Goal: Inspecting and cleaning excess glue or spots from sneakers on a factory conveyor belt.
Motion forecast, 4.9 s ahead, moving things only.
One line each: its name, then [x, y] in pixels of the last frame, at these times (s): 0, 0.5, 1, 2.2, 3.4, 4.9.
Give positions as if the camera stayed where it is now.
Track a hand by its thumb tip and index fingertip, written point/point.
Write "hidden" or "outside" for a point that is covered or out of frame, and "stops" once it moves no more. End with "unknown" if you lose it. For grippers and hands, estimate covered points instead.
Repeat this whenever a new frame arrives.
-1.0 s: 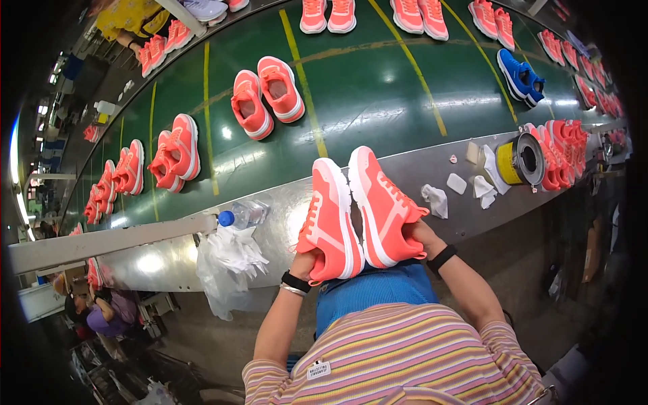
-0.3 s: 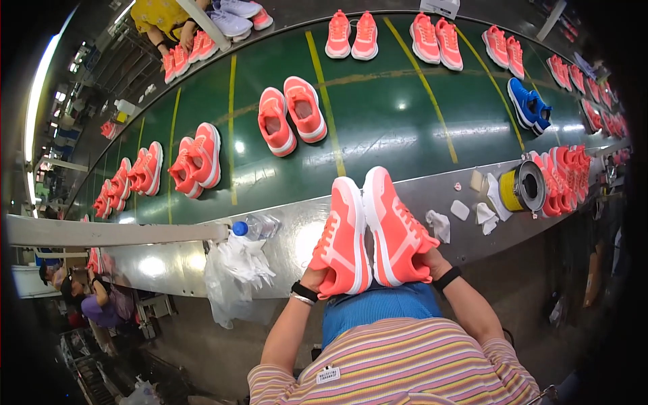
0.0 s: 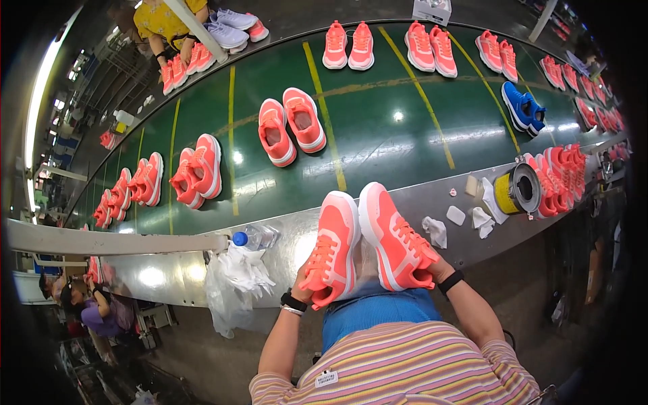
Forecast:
coral pink sneaker with white sole: [333, 248] [323, 250] [316, 247] [311, 254] [296, 224] [282, 237]
coral pink sneaker with white sole: [393, 238] [395, 240] [382, 239] [362, 241] [345, 215] [360, 211]
left hand: [325, 271]/[324, 252] [320, 277]/[300, 244] [310, 275]/[295, 249] [289, 249]/[299, 247] [274, 224]/[295, 216] [280, 268]/[280, 257]
right hand: [410, 253]/[402, 235] [407, 264]/[412, 225] [394, 265]/[407, 228] [375, 231]/[373, 222] [368, 204]/[349, 203] [362, 252]/[368, 224]

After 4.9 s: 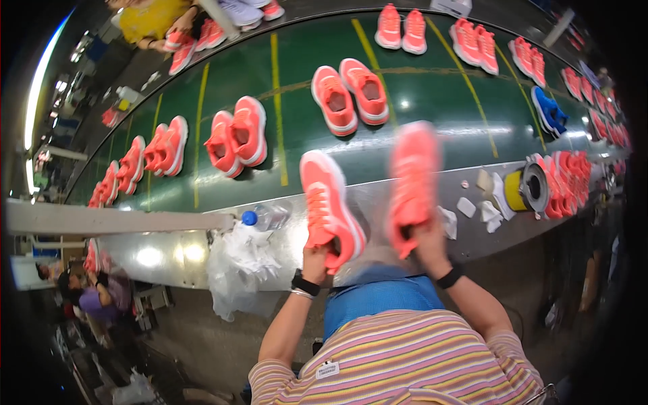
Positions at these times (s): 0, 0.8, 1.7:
coral pink sneaker with white sole: [329, 211] [339, 220] [452, 103]
coral pink sneaker with white sole: [413, 187] [375, 212] [477, 101]
left hand: [326, 243]/[325, 232] [341, 248]/[331, 230] [369, 134]/[366, 107]
right hand: [413, 226]/[419, 201] [383, 279]/[371, 261] [465, 130]/[464, 120]

